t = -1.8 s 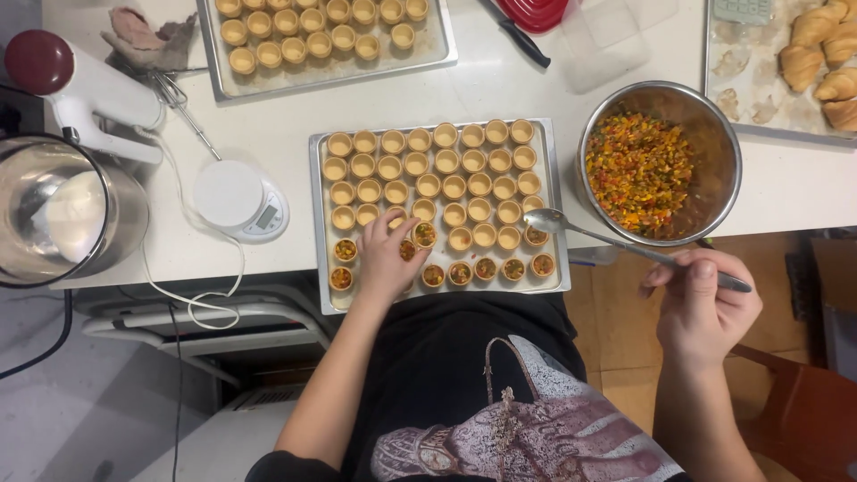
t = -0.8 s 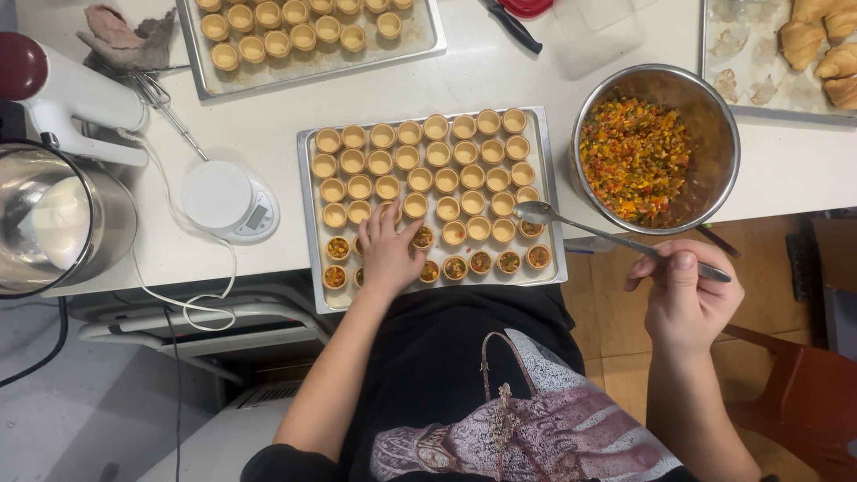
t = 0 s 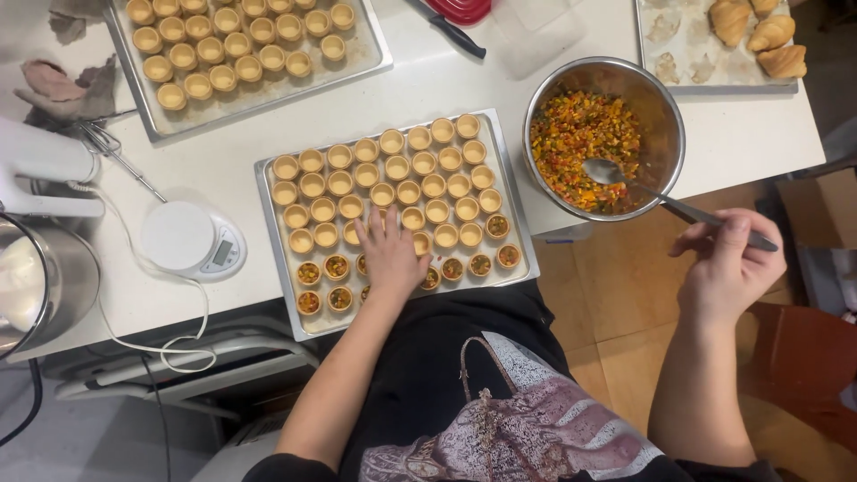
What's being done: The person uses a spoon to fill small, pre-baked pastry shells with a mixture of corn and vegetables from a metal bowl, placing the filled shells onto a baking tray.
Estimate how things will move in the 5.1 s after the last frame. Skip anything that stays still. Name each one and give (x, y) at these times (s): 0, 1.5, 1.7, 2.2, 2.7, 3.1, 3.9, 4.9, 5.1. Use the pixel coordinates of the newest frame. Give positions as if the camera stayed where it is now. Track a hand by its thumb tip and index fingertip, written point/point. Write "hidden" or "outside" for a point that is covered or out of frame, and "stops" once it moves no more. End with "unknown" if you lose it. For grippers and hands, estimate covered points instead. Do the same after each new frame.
long metal spoon: (676, 205) (613, 191) (633, 183) (639, 185) (600, 207) (607, 213) (637, 207) (603, 172) (608, 173)
small round pastry shell: (420, 242) (499, 221) (507, 207) (530, 189) (529, 192) (527, 192) (524, 192) (512, 192) (510, 191)
left hand: (428, 257)/(405, 234) (509, 240)/(491, 194) (518, 225)/(505, 188) (537, 209)/(525, 171) (539, 212)/(526, 172) (536, 213)/(525, 171) (534, 211)/(523, 170) (521, 210)/(510, 172) (519, 209)/(508, 172)
right hand: (742, 221)/(717, 229) (660, 181)/(633, 187) (687, 175)/(658, 183) (713, 172)/(674, 180) (624, 216)/(622, 217) (631, 225)/(632, 223) (690, 221)/(666, 218) (644, 162)/(623, 170) (658, 161)/(636, 170)

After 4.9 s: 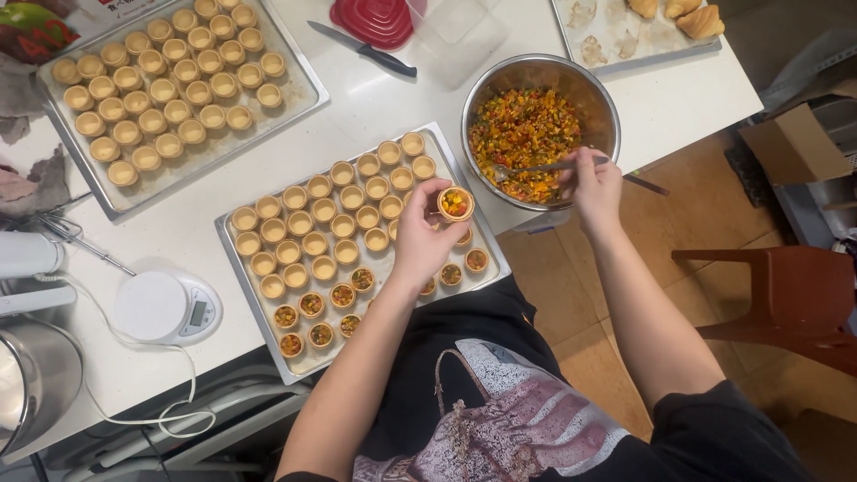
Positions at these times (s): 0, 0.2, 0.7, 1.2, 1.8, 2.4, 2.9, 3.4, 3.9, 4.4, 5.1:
long metal spoon: (549, 166) (555, 165) (557, 178) (543, 222) (504, 251) (551, 284) (553, 248) (575, 247) (534, 257) (534, 245) (531, 250)
small round pastry shell: (455, 204) (454, 203) (457, 202) (452, 201) (426, 201) (418, 217) (427, 261) (416, 277) stops
left hand: (468, 220)/(450, 185) (466, 218)/(449, 185) (471, 220)/(453, 182) (469, 222)/(447, 177) (444, 223)/(431, 180) (435, 245)/(416, 191) (447, 284)/(423, 233) (434, 297)/(412, 252) stops
right hand: (584, 150)/(568, 160) (599, 146)/(580, 158) (625, 161)/(600, 173) (598, 245)/(578, 233) (544, 322)/(542, 290) (598, 361)/(591, 320) (638, 235)/(607, 251) (661, 223)/(632, 253) (604, 238)/(583, 257) (609, 216)/(589, 242) (605, 221)/(580, 241)

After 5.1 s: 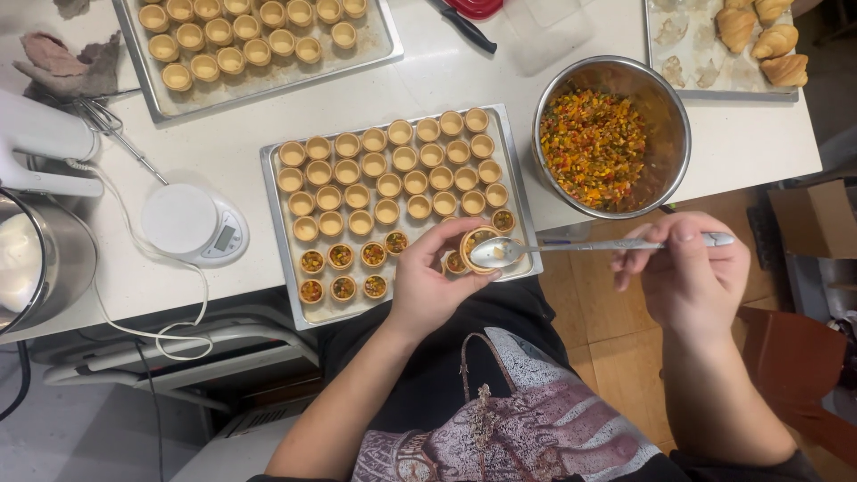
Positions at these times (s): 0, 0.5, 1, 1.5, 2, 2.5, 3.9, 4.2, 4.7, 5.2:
long metal spoon: (600, 245) (613, 235) (621, 222) (581, 239) (603, 250) (538, 272) (628, 262) (637, 262) (644, 263) (637, 254)
small round pastry shell: (481, 250) (481, 251) (480, 248) (478, 247) (476, 246) (457, 233) (465, 243) (466, 243) (471, 246) (470, 250)
left hand: (495, 275)/(484, 223) (495, 276)/(483, 222) (492, 274)/(483, 225) (494, 274)/(479, 220) (489, 272)/(474, 220) (474, 260)/(459, 205) (484, 269)/(464, 216) (483, 267)/(462, 215) (487, 270)/(471, 218) (488, 272)/(470, 220)
right hand: (690, 230)/(655, 246) (704, 214)/(672, 238) (717, 200)/(679, 228) (668, 223)/(639, 239) (699, 275)/(661, 272) (586, 346)/(581, 316) (723, 261)/(693, 277) (736, 269)/(701, 287) (740, 277)/(706, 285) (734, 257)/(701, 275)

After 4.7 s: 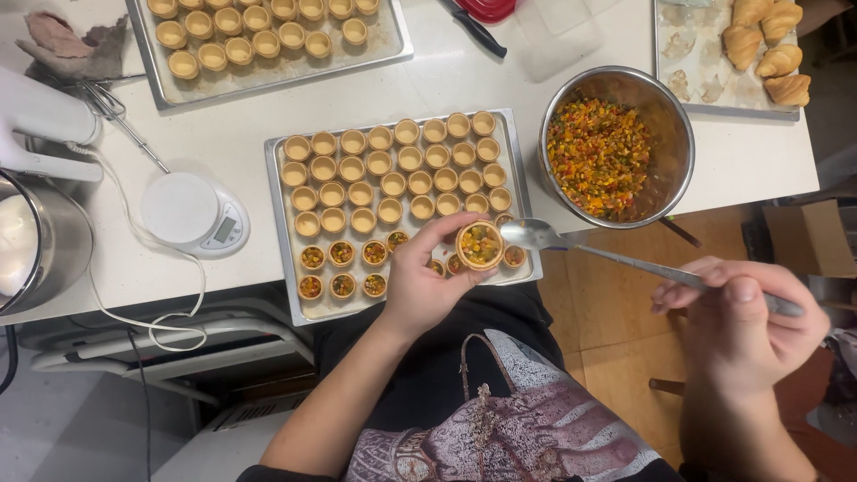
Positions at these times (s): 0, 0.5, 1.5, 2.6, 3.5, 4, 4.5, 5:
long metal spoon: (649, 268) (643, 259) (617, 244) (588, 256) (690, 195) (646, 195) (616, 172) (614, 189)
small round pastry shell: (479, 245) (478, 249) (432, 245) (425, 240) hidden hidden hidden hidden
left hand: (494, 270)/(480, 218) (495, 272)/(479, 220) (443, 263)/(433, 226) (420, 258)/(415, 226) (460, 246)/(454, 225) (447, 251)/(446, 221) (458, 244)/(452, 211) (466, 257)/(458, 221)
right hand: (744, 284)/(709, 291) (738, 265)/(705, 281) (694, 247)/(669, 256) (651, 260)/(631, 262) (728, 215)/(710, 208) (685, 211)/(669, 205) (630, 180)/(626, 174) (638, 178)/(618, 184)

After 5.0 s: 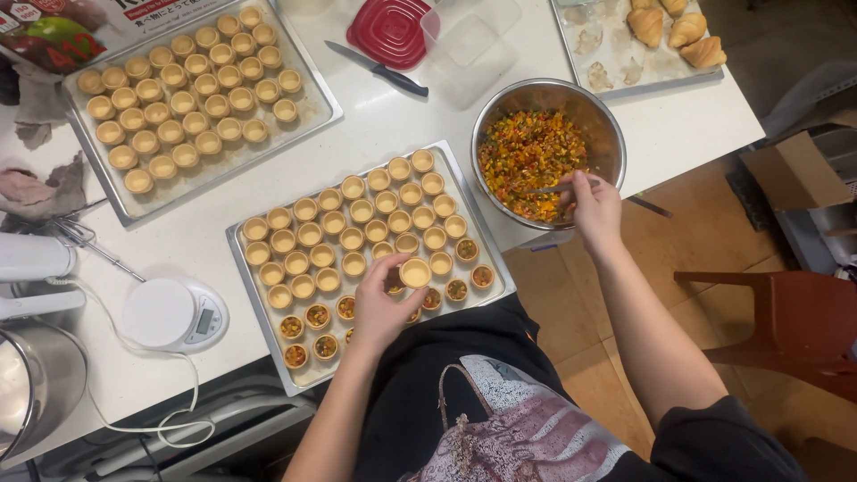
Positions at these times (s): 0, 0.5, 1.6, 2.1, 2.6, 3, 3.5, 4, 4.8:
long metal spoon: (560, 187) (582, 180) (523, 213) (508, 222) (528, 226) (542, 247) (547, 271) (564, 273) (576, 257)
small round pastry shell: (415, 273) (436, 257) (460, 241) (463, 247) (461, 245) (452, 250) (437, 263) stops
left hand: (426, 288)/(410, 256) (449, 274)/(434, 238) (472, 262)/(447, 220) (474, 267)/(453, 225) (472, 269)/(454, 224) (465, 274)/(443, 227) (452, 286)/(432, 241) (448, 288)/(427, 242) (447, 288)/(424, 244)
right hand: (578, 172)/(563, 182) (625, 163)/(603, 174) (556, 178)/(543, 199) (524, 191)/(523, 207) (559, 200)/(548, 213) (578, 245)/(571, 252) (599, 277)/(586, 271) (629, 290)/(605, 275) (652, 264)/(620, 258)

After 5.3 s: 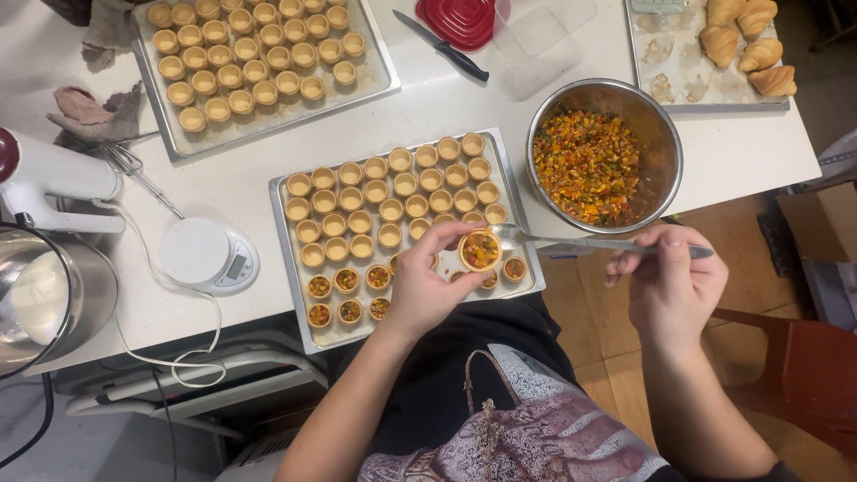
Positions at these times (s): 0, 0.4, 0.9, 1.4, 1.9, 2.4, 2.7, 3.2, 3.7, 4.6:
long metal spoon: (603, 244) (603, 243) (617, 294) (599, 263) (603, 272) (602, 268) (612, 267) (607, 250) (603, 250) (595, 241)
right hand: (678, 237)/(650, 250) (687, 249)/(654, 259) (704, 323)/(664, 302) (674, 297)/(642, 279) (685, 304)/(646, 280) (683, 301)/(645, 280) (703, 305)/(659, 284) (696, 246)/(662, 260) (689, 236)/(656, 252) (680, 222)/(651, 239)

